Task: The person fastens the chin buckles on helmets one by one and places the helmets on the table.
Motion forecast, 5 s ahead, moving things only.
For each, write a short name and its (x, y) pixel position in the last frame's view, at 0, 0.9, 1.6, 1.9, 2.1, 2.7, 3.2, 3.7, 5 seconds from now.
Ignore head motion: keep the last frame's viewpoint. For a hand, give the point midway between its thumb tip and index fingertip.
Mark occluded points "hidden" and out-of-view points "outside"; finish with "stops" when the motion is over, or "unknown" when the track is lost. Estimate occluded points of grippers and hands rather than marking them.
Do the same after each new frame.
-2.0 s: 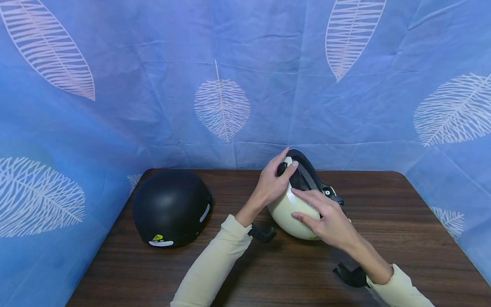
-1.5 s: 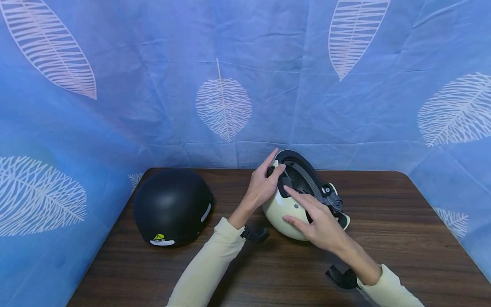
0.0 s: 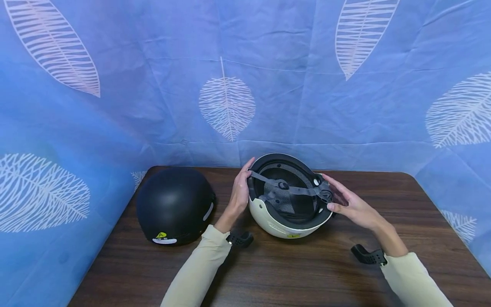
left hand: (257, 164) (256, 160) (304, 190) (302, 186) (295, 182) (288, 185) (277, 175) (273, 174) (273, 181)
right hand: (331, 189) (323, 191) (322, 191) (323, 191) (322, 191) (323, 193) (323, 192) (331, 188) (325, 175)

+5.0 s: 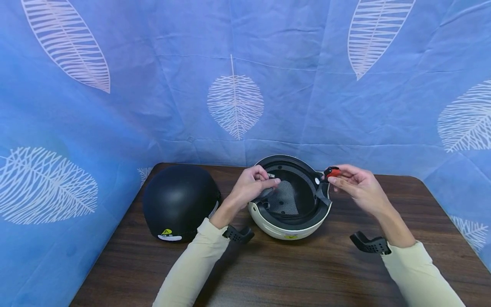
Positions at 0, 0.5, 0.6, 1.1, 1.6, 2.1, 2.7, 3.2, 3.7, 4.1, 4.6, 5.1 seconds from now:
left hand: (280, 181) (277, 168) (277, 168) (280, 177) (287, 175) (291, 177) (292, 175) (292, 176) (293, 176) (294, 177) stops
right hand: (334, 177) (320, 177) (318, 177) (308, 179) (305, 179) (309, 179) (311, 181) (311, 183) (311, 185) stops

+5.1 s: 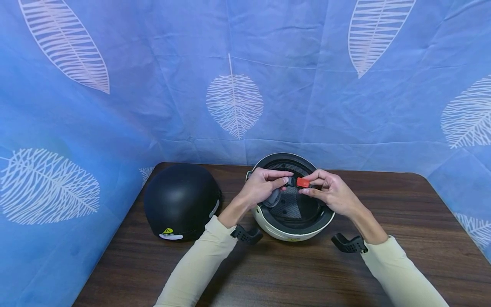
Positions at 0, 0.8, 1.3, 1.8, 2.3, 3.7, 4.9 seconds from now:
left hand: (297, 177) (300, 179) (299, 180) (298, 179) (296, 176) (285, 200) (283, 193)
right hand: (310, 186) (308, 189) (307, 189) (305, 190) (304, 193) (304, 194) (290, 220)

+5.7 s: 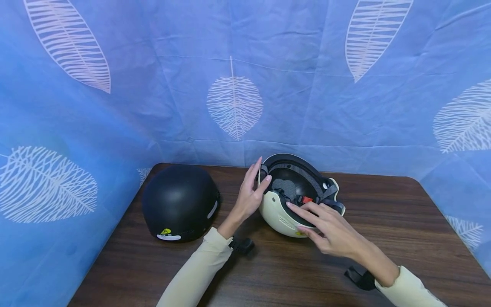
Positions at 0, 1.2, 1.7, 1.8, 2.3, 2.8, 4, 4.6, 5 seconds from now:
cream white helmet: (297, 196) (306, 196) (309, 198) (310, 198) (316, 194) (327, 190) (344, 190) (345, 190) (349, 192)
left hand: (271, 166) (285, 160) (286, 161) (286, 161) (293, 170) (297, 172) (316, 176) (322, 173) (322, 178)
right hand: (298, 217) (293, 199) (310, 191) (316, 189) (339, 180) (361, 178) (387, 179) (363, 182) (376, 181)

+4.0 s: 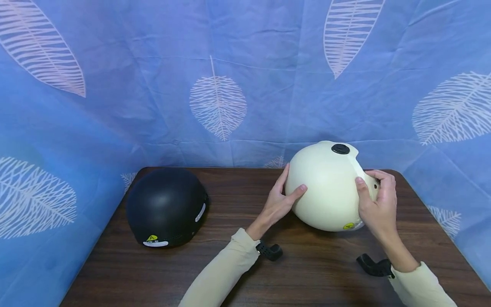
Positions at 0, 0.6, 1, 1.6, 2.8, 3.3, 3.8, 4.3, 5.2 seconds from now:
cream white helmet: (329, 187) (330, 186) (334, 188) (341, 191) (347, 193) (352, 195) (355, 196) (358, 199) (357, 203)
left hand: (302, 173) (308, 171) (307, 176) (316, 179) (325, 180) (334, 186) (342, 185) (351, 188) (359, 190)
right hand: (370, 174) (347, 178) (359, 177) (372, 178) (374, 175) (372, 181) (375, 183) (383, 183) (389, 185)

